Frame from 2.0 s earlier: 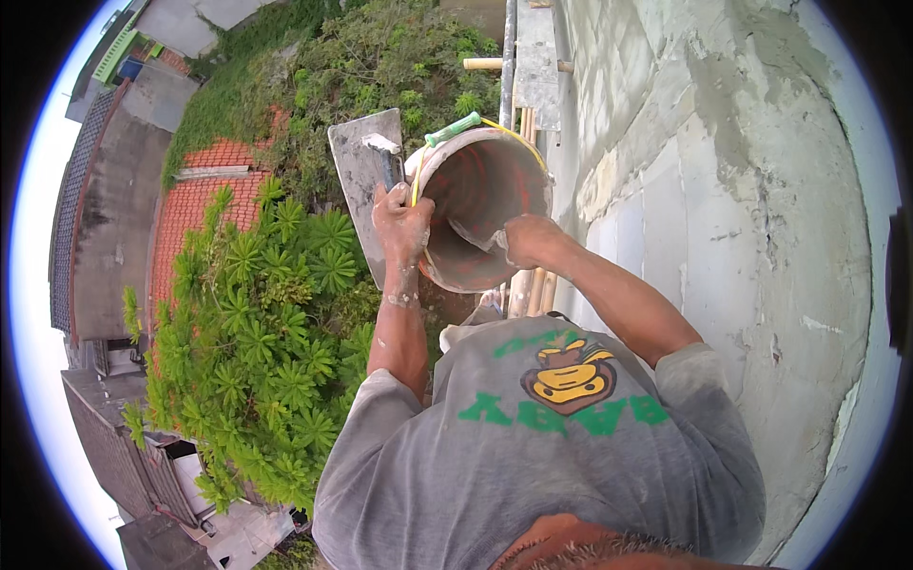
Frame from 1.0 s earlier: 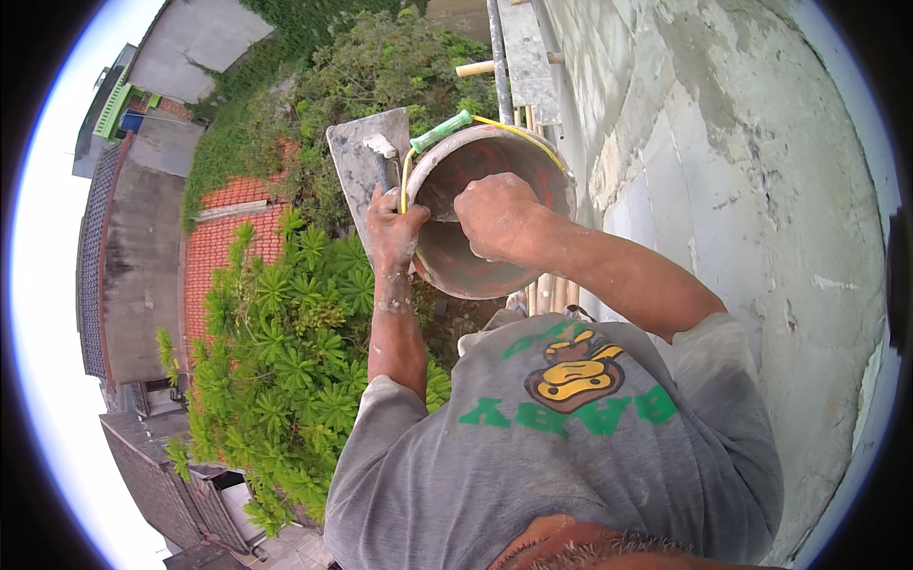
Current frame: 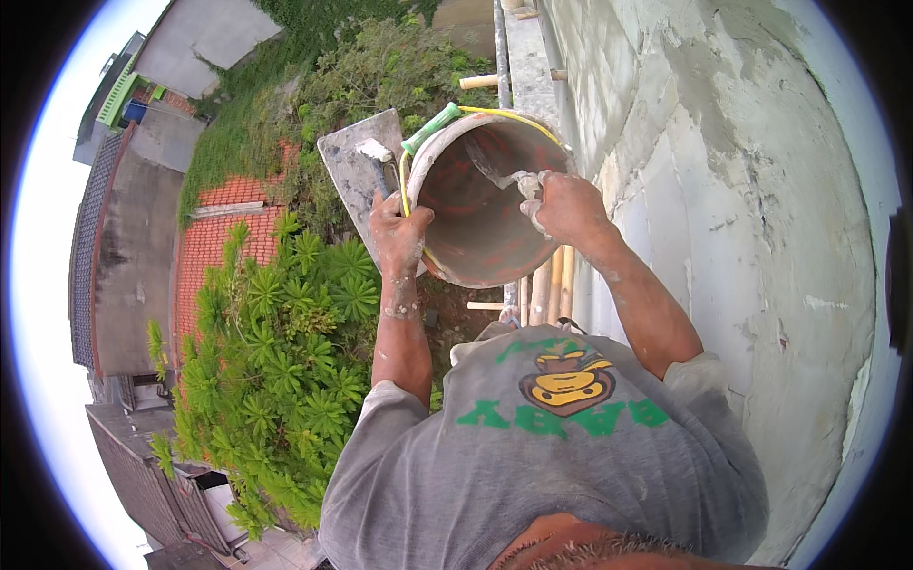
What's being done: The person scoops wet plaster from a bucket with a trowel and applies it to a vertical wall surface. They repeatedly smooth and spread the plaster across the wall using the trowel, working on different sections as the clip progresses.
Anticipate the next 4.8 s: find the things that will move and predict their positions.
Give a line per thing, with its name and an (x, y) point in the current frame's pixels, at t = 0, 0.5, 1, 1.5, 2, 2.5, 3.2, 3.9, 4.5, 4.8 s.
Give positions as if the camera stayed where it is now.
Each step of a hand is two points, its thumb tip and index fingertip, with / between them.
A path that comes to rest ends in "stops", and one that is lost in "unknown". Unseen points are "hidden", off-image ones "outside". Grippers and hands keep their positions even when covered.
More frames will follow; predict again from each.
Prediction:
plaster-coated bucket with yellow handle: (489, 199) (485, 199) (491, 187) (493, 190) (496, 178) (497, 175) (498, 169) (501, 165) stops
pointed trowel: (506, 180) (497, 233) (512, 181) (517, 195) (499, 203) (530, 182) (484, 213) (514, 182) (528, 177) (488, 219)
rectangular plastering float: (368, 182) (358, 184) (359, 175) (358, 174) (354, 165) (354, 167) (350, 167) (351, 158) (353, 163) (354, 155)
left hand: (425, 209)/(421, 208) (415, 208)/(411, 209) (419, 200)/(415, 198) (420, 199)/(414, 202) (423, 191)/(418, 194) (423, 190)/(418, 196) (421, 189)/(416, 194) (426, 188)/(421, 191) stops
right hand: (525, 208)/(543, 199) (527, 249)/(530, 238) (536, 214)/(553, 185) (545, 226)/(557, 205) (528, 234)/(541, 205) (551, 219)/(568, 199) (519, 242)/(529, 211) (538, 219)/(554, 194) (551, 212)/(567, 191) (525, 244)/(539, 214)

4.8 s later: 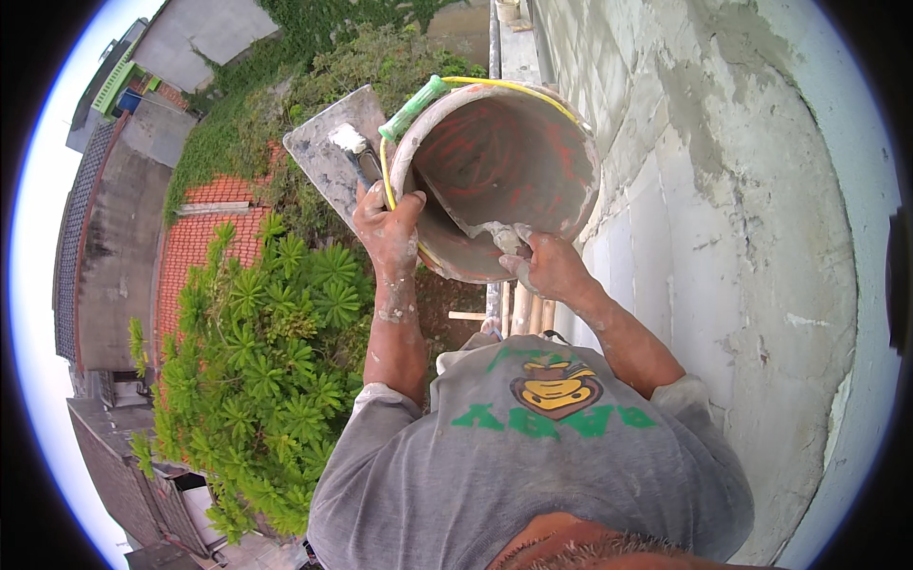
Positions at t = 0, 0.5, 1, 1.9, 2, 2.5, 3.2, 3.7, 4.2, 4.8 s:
pointed trowel: (475, 231) (526, 197) (502, 224) (528, 192) (528, 195) (510, 219) (488, 236) (529, 204) (531, 201) (494, 209)
right hand: (510, 256)/(525, 227) (550, 239)/(567, 214) (536, 258)/(544, 226) (548, 242)/(564, 219) (549, 243)/(566, 219) (541, 261)/(556, 235) (520, 271)/(528, 245) (552, 249)/(564, 232) (550, 250)/(563, 227) (519, 253)/(529, 230)

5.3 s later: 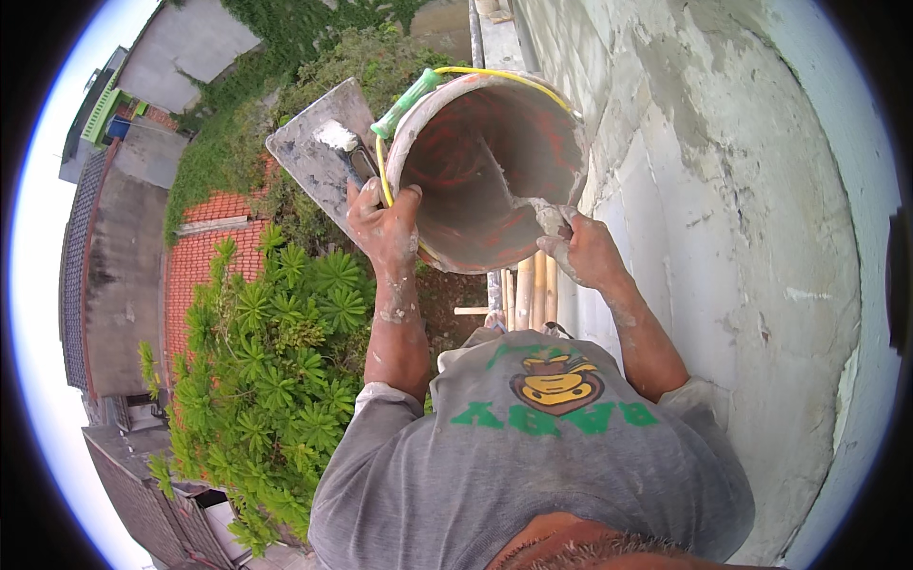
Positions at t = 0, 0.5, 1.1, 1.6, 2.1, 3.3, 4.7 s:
plaster-coated bucket with yellow handle: (486, 172) (494, 190) (492, 212) (474, 195) (471, 181) (469, 242) (464, 257)
pointed trowel: (515, 201) (519, 205) (497, 234) (477, 224) (465, 202) (663, 170) (673, 98)
rectangular plastering float: (331, 157) (354, 158) (356, 143) (330, 141) (315, 149) (381, 268) (376, 267)
left hand: (410, 187)/(402, 192) (431, 197)/(420, 193) (422, 202)/(410, 198) (395, 196)/(383, 191) (384, 202)/(377, 183) (416, 254)/(412, 245) (413, 265)/(409, 264)
right hand: (542, 244)/(558, 214) (538, 236)/(561, 229) (535, 255)/(549, 249) (514, 244)/(517, 250) (504, 228)/(487, 232) (638, 185)/(642, 179) (648, 108)/(655, 121)

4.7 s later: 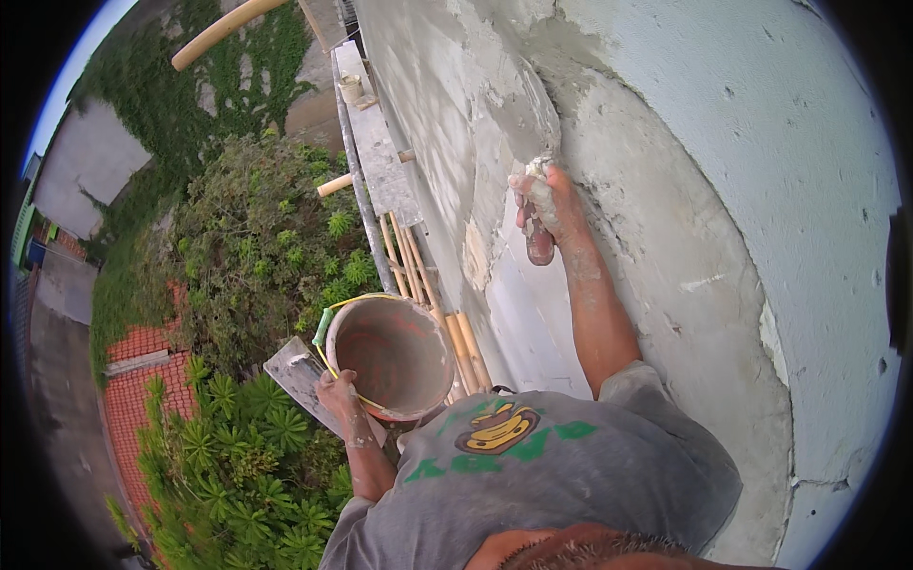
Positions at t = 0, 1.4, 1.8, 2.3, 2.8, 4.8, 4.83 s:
pointed trowel: (538, 162) (592, 161) (516, 204) (548, 192) (498, 192) (480, 274) (474, 290)
right hand: (517, 181)/(526, 188) (545, 185)/(559, 187) (491, 232)/(501, 235) (526, 215)/(530, 220) (479, 215)/(490, 218) (485, 316)/(493, 304) (484, 330)/(491, 317)

